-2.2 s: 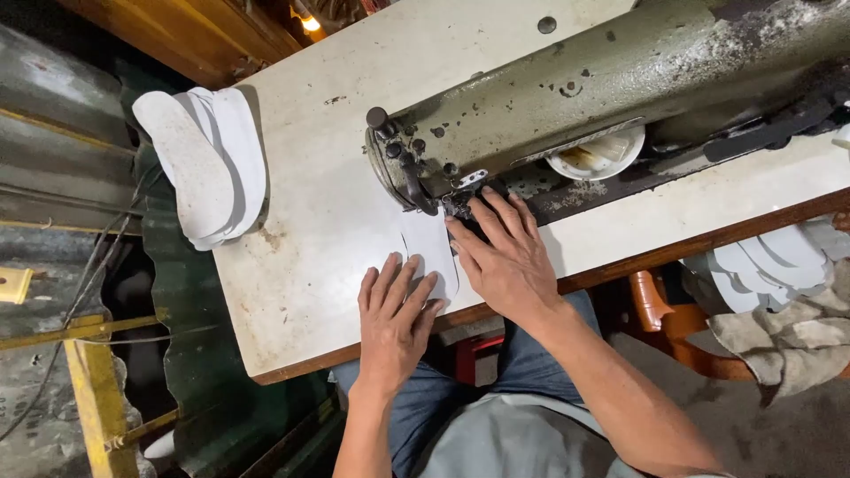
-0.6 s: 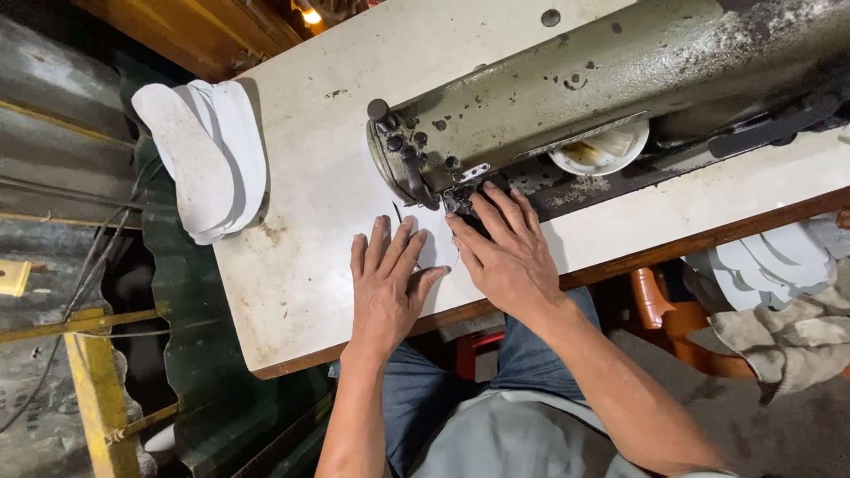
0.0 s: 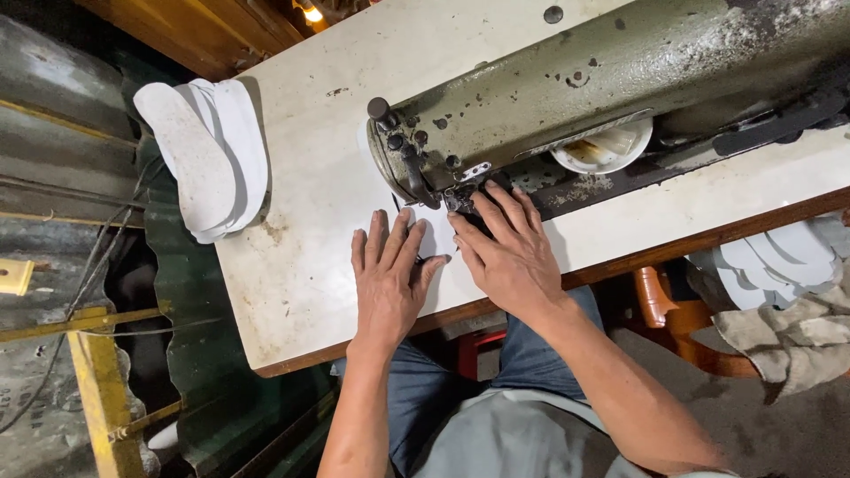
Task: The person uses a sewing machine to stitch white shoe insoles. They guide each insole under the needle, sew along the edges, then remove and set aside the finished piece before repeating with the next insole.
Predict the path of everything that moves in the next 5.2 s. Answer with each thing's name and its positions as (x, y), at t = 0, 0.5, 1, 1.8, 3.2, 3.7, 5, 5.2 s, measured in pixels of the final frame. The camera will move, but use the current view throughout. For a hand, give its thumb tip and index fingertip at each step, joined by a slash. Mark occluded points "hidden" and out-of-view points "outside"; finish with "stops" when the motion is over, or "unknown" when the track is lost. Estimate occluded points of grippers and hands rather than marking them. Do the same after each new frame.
white shoe insole: (406, 194) (404, 186) (404, 168) (400, 154) (368, 191) (370, 232) (434, 270) (440, 264)
left hand: (446, 261)/(424, 223) (446, 251)/(422, 216) (440, 243)/(417, 208) (433, 228)/(416, 183) (415, 236)/(402, 206) (422, 247)/(410, 218) (451, 308)/(434, 279) (477, 337)/(449, 295)

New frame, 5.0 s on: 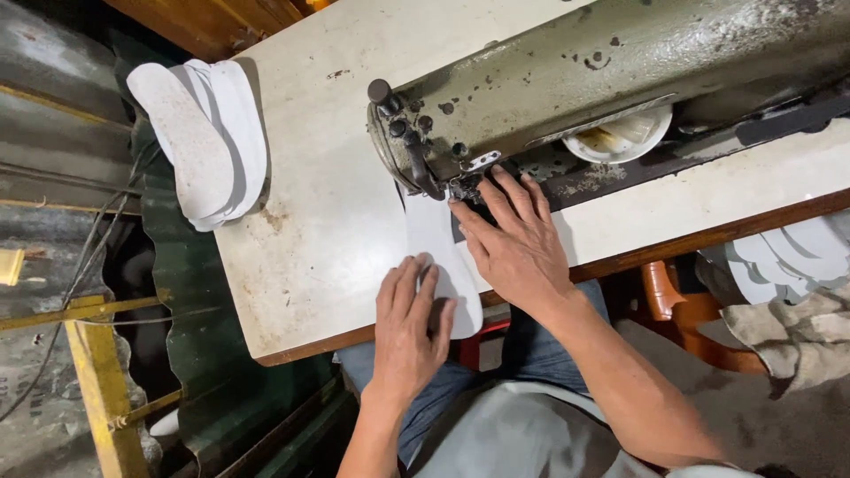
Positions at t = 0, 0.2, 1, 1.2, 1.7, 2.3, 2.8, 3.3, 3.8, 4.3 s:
white shoe insole: (437, 260) (443, 254) (446, 247) (447, 244) (444, 234) (441, 225) (440, 218) (436, 208) (433, 192) (425, 177)
left hand: (454, 299)/(437, 269) (479, 330)/(451, 286) (488, 319)/(458, 274) (486, 314)/(458, 270) (485, 306)/(457, 260) (483, 296)/(453, 250) (476, 287)/(445, 241) (468, 275)/(441, 229) (454, 266)/(431, 217) (432, 252)/(419, 200)
right hand: (469, 225)/(453, 205) (470, 225)/(454, 204) (484, 225)/(456, 207) stops

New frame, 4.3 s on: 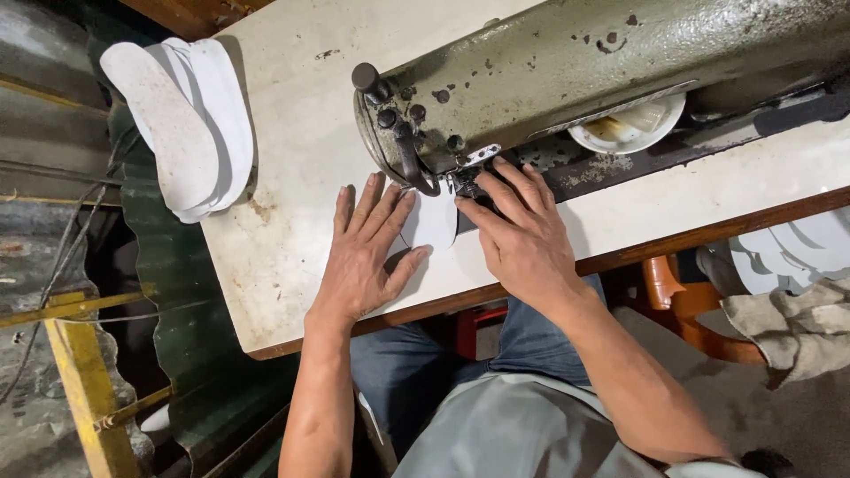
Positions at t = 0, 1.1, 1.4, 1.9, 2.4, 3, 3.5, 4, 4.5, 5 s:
white shoe insole: (421, 170) (422, 137) (416, 132) (409, 129) (390, 133) (365, 154) (362, 173) (362, 206) (385, 234) (413, 242)
left hand: (428, 250)/(415, 194) (423, 228)/(407, 175) (426, 225)/(405, 170) (428, 219)/(401, 167) (429, 219)/(397, 173) (414, 218)/(399, 189) (417, 225)/(405, 196) (425, 240)/(398, 209) (453, 264)/(423, 226) (419, 321)/(393, 295)
right hand: (484, 219)/(459, 205) (477, 220)/(453, 204) (476, 221)/(453, 204) (476, 220)/(454, 203) (474, 217)/(452, 202) (473, 219)/(453, 203) (468, 219)/(450, 202) (464, 219)/(448, 202) (467, 222)/(452, 204) (606, 299)/(636, 273)

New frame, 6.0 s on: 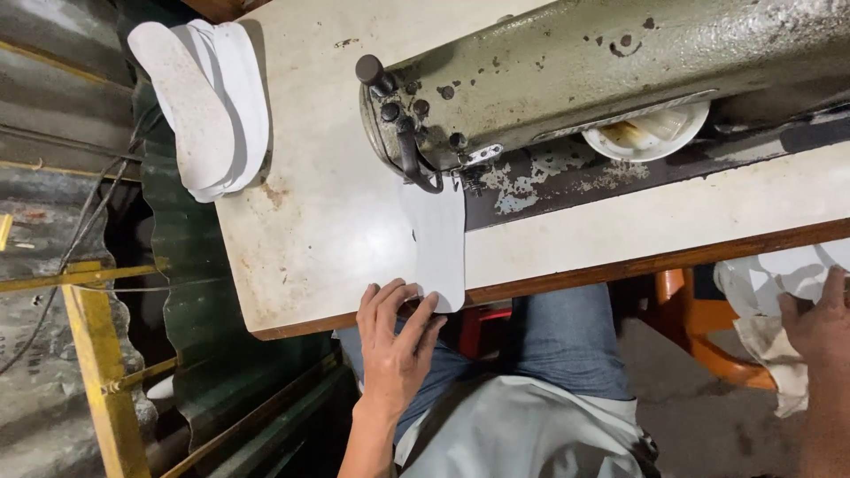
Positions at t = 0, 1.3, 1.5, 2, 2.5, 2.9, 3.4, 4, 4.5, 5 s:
white shoe insole: (437, 231) (431, 211) (428, 206) (419, 195) (414, 183) (407, 175) (399, 165) (393, 160) (392, 154) (395, 141)
white shoe insole: hidden hidden hidden (827, 294) (724, 362) (479, 285) (444, 348) (452, 333) (478, 347) (468, 330)
left hand: (438, 314)/(433, 297) (455, 294)/(438, 265) (454, 289)/(434, 259) (441, 275)/(425, 248) (435, 268)/(422, 235) (435, 260)/(423, 228) (421, 252)/(412, 220) (424, 244)/(412, 210) (422, 231)/(416, 204) (424, 224)/(420, 192)
right hand: (779, 296)/(829, 262) (798, 287)/(840, 270) (803, 304)/(837, 285) (845, 328)/outside (830, 389)/(844, 368) (519, 246)/(527, 226) (499, 440)/(496, 398) (484, 331)/(456, 316) (477, 354)/(469, 311) (479, 306)/(461, 292)

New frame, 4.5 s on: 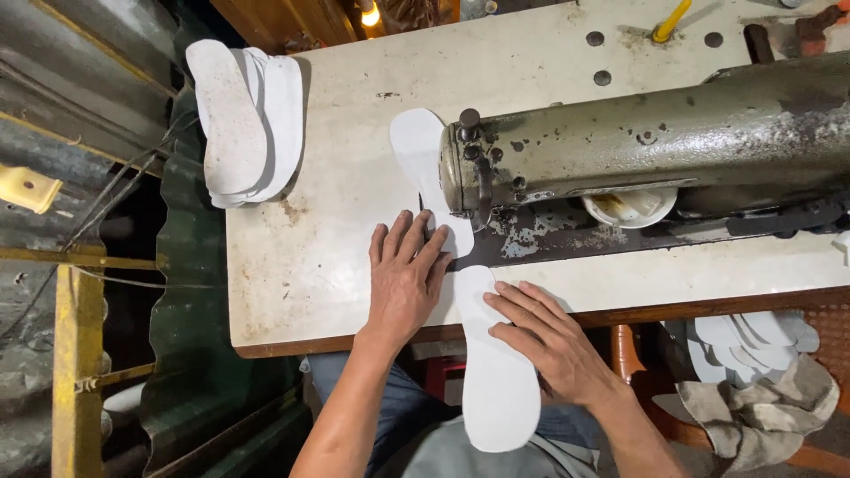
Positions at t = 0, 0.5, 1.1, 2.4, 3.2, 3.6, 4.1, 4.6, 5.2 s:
white shoe insole: (430, 183) (434, 174) (433, 163) (442, 143) (383, 130) (344, 159) (246, 134) (258, 145) (258, 145)
white shoe insole: (495, 358) (487, 343) (477, 325) (466, 299) (464, 288) (462, 283) (461, 277) (465, 266) (468, 260)
left hand: (446, 254)/(444, 229) (445, 248)/(446, 220) (446, 238)/(444, 211) (451, 220)/(443, 188) (397, 203)/(379, 163) (358, 204)/(328, 165) (235, 168)/(206, 137) (478, 348)/(472, 279) (484, 344)/(472, 274)
right hand: (493, 364)/(488, 326) (500, 320)/(482, 308) (495, 301)/(474, 291) (506, 286)/(472, 264) (476, 315)/(471, 264) (488, 316)/(473, 264) (485, 323)/(472, 264) (474, 323)/(475, 256) (496, 301)/(481, 260)

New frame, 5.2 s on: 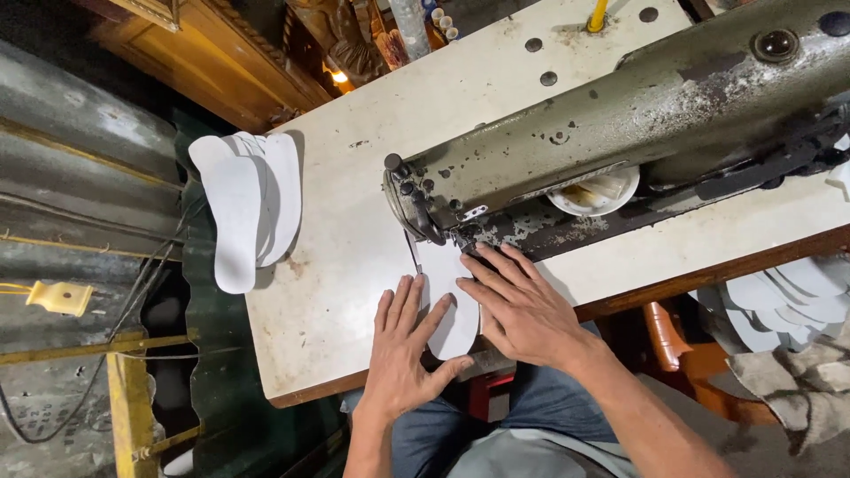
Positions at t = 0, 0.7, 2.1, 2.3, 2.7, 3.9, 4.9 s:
white shoe insole: (442, 281) (443, 269) (435, 254) (433, 249) (428, 239) (410, 215) (391, 218)
left hand: (471, 358)/(449, 294) (463, 345)/(446, 291) (448, 313)/(431, 276) (449, 310)/(431, 273) (450, 301)/(424, 258) (454, 282)/(419, 238) (445, 271)/(416, 233)
right hand: (478, 314)/(455, 279) (469, 310)/(457, 272) (461, 308)/(455, 276) (460, 304)/(454, 273) (457, 303)/(452, 271) (456, 302)/(450, 266) (453, 297)/(452, 259)

